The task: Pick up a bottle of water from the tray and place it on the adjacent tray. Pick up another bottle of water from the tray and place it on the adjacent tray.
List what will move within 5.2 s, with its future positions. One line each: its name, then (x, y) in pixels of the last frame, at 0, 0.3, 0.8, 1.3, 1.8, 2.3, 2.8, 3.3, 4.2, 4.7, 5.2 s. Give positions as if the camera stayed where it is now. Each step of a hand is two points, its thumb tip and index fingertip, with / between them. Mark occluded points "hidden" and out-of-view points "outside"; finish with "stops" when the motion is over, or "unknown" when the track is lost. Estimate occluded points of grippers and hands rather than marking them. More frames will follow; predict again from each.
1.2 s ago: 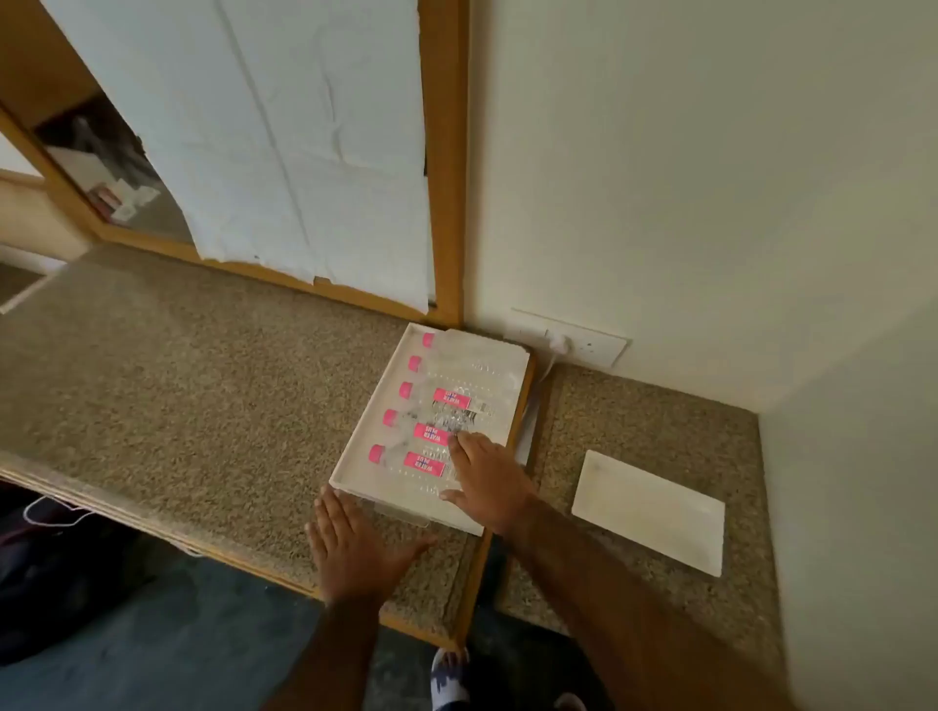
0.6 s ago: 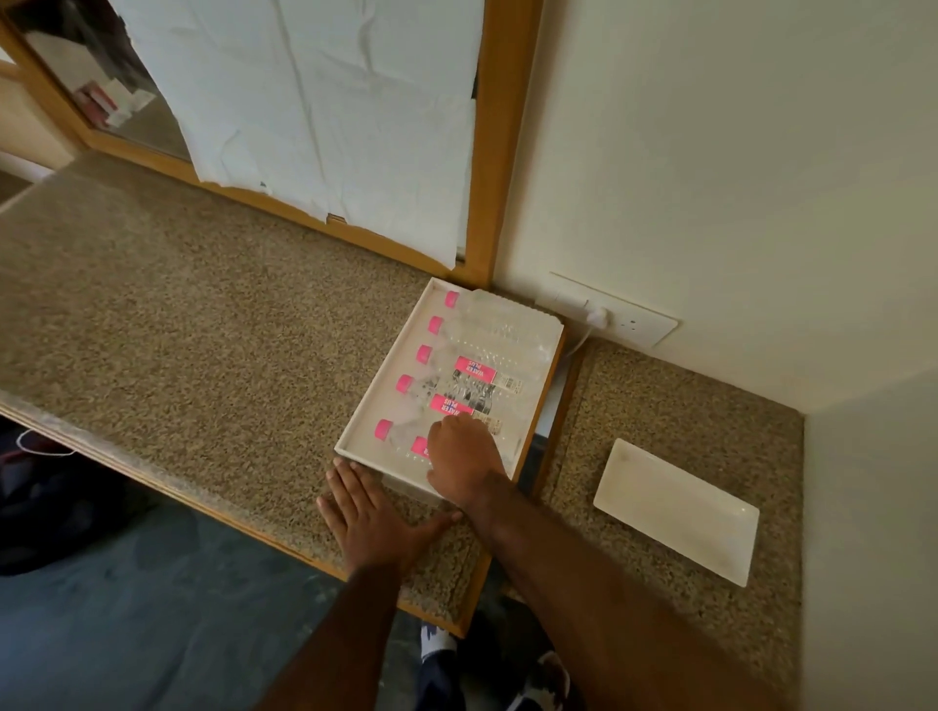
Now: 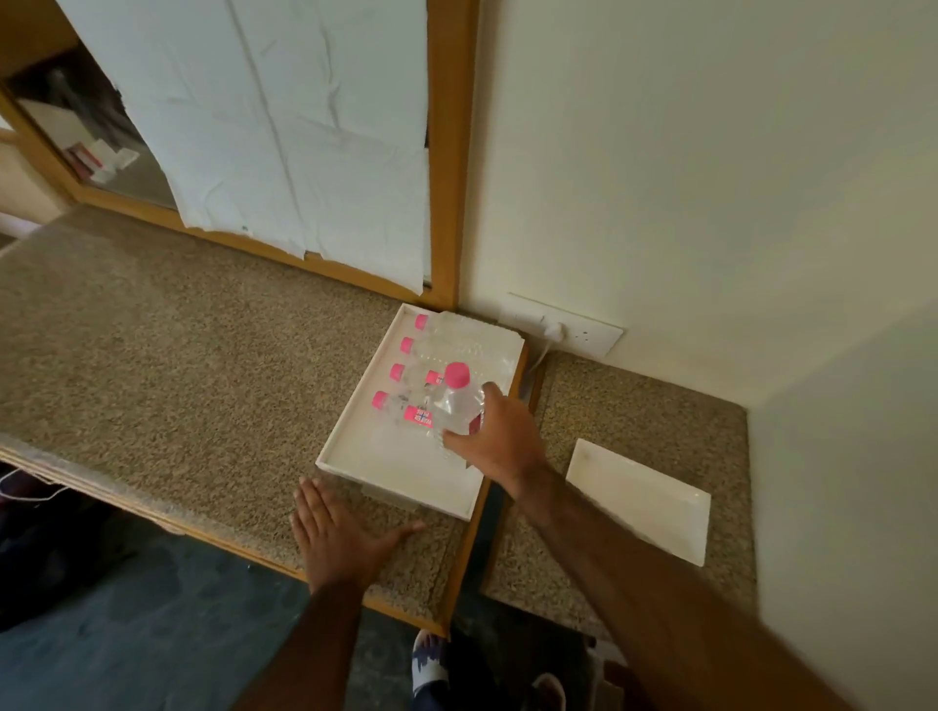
clear water bottle with pink cap: (459, 412) (545, 396) (683, 433) (729, 481) (712, 498) (700, 505) stops
left hand: (423, 519)/(316, 478) (470, 486)/(374, 407) (613, 546)/(546, 431) (630, 578)/(554, 468) (626, 580)/(554, 476) (621, 584)/(550, 480) (626, 573)/(553, 470) (610, 482)/(544, 375) (424, 498)/(324, 443) (437, 513)/(332, 477) (437, 513)/(334, 477)
right hand: (438, 433)/(472, 400) (526, 408)/(557, 382) (661, 446)/(700, 422) (700, 497)/(738, 480) (688, 511)/(724, 487) (682, 521)/(719, 494) (710, 490)/(787, 460) (645, 388)/(720, 320) (435, 427)/(458, 379) (426, 439)/(435, 399) (423, 432)/(431, 411)

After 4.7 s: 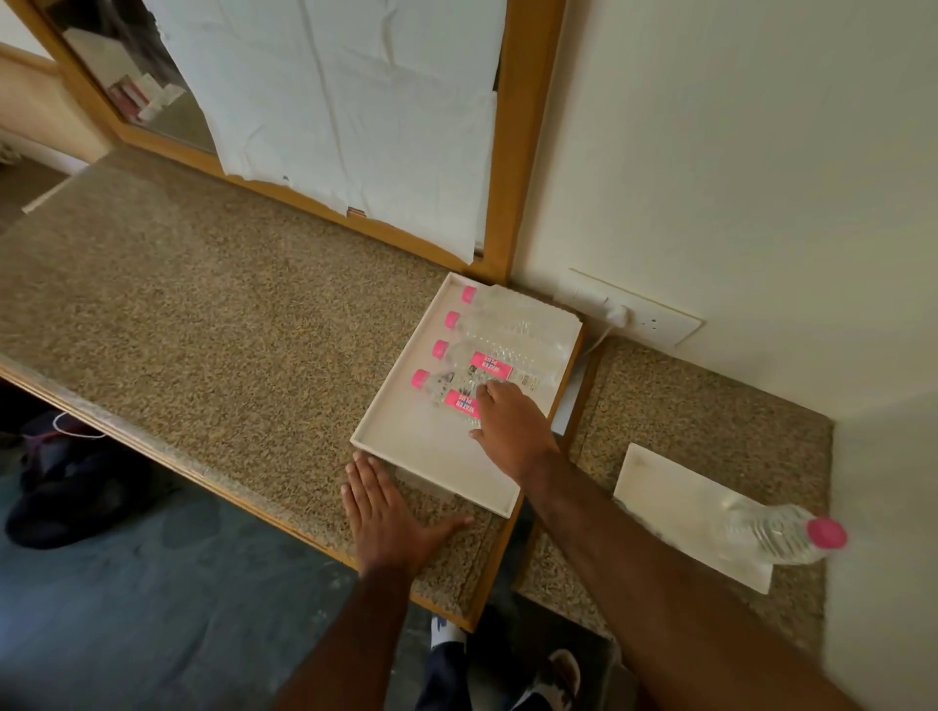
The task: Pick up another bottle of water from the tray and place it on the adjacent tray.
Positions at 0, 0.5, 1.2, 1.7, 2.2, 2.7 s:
clear water bottle with pink cap: (467, 403) (459, 408) (498, 362) (647, 377) (716, 453) (699, 481)
left hand: (475, 511)/(367, 457) (475, 510)/(369, 458) (487, 490)/(376, 407) (612, 505)/(527, 381) (672, 575)/(596, 435) (660, 600)/(600, 472)
right hand: (468, 428)/(480, 385) (465, 420)/(474, 397) (479, 385)/(523, 351) (627, 394)/(675, 360) (688, 466)/(737, 450) (674, 493)/(718, 479)

